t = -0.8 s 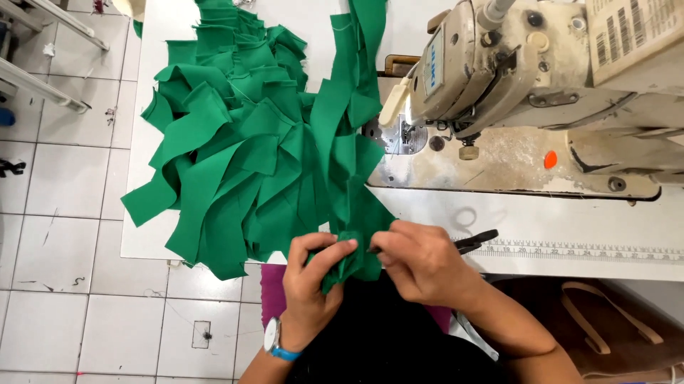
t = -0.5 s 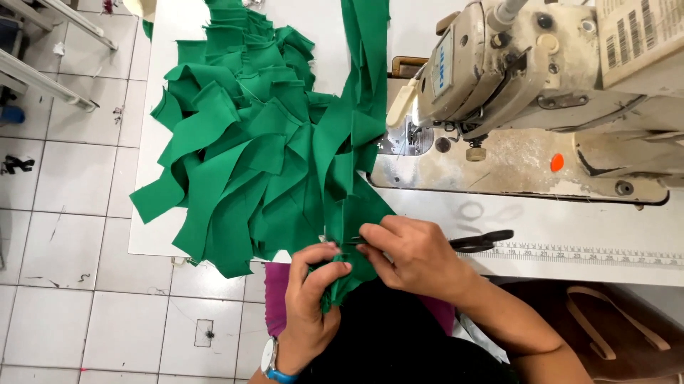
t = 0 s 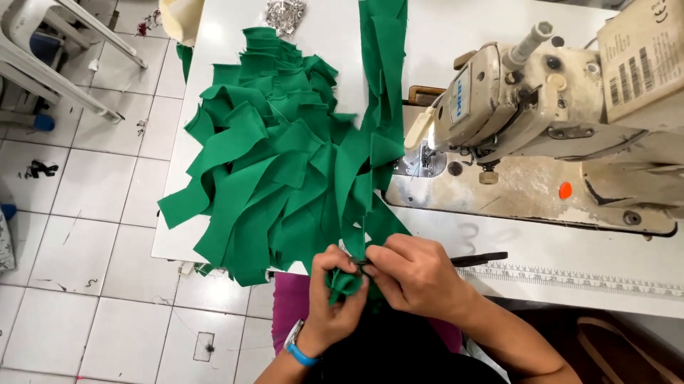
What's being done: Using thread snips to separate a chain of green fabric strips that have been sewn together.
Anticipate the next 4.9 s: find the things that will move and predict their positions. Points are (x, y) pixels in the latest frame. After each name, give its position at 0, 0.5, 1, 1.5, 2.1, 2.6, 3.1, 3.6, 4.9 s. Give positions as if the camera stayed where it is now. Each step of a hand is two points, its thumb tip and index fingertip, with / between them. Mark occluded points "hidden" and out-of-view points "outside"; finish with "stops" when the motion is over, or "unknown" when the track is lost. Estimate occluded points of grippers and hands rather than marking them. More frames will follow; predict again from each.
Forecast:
metal thread snips: (364, 261) (371, 275) (377, 289) (383, 306) (377, 288) (360, 278) (369, 273) (363, 274) (390, 267)
chain of green fabric strips: (376, 144) (378, 152) (389, 165) (378, 162) (364, 167) (365, 169) (369, 167) (372, 166) (381, 171)
bunch of cut green fabric strips: (342, 285) (356, 306) (297, 197) (297, 197) (297, 197) hidden hidden hidden hidden
bunch of cut green fabric strips: hidden hidden hidden hidden hidden (337, 310) (341, 298) (360, 298) (368, 325)
left hand: (363, 277)/(350, 272) (360, 300)/(376, 285) (329, 156)/(264, 72) (341, 249)/(354, 253) (336, 293)/(316, 243) (342, 306)/(339, 264) (339, 287)/(339, 256) (355, 278)/(374, 241) (345, 315)/(366, 319)
right hand: (369, 265)/(372, 258) (388, 264)/(367, 240) (380, 294)/(382, 293) (403, 307)/(376, 289) (386, 289)/(387, 284) (365, 283)/(374, 279) (376, 281)/(387, 276) (368, 280)/(373, 270) (397, 272)/(397, 264)

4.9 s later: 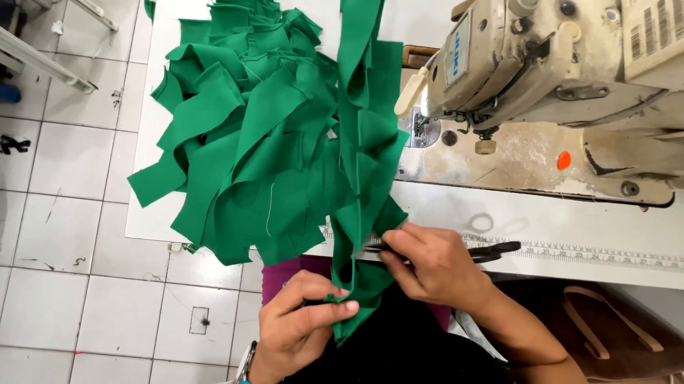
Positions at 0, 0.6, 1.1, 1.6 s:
metal thread snips: (377, 247) (372, 276) (373, 255) (378, 261)
bunch of cut green fabric strips: (353, 309) (361, 280) (355, 304) (366, 312)
left hand: (329, 299)/(351, 304) (345, 263)/(364, 254) (341, 286)/(365, 288) (350, 296)/(374, 301)
right hand: (385, 252)/(385, 244) (380, 282)/(374, 264) (374, 262)/(379, 247) (382, 267)/(387, 253)

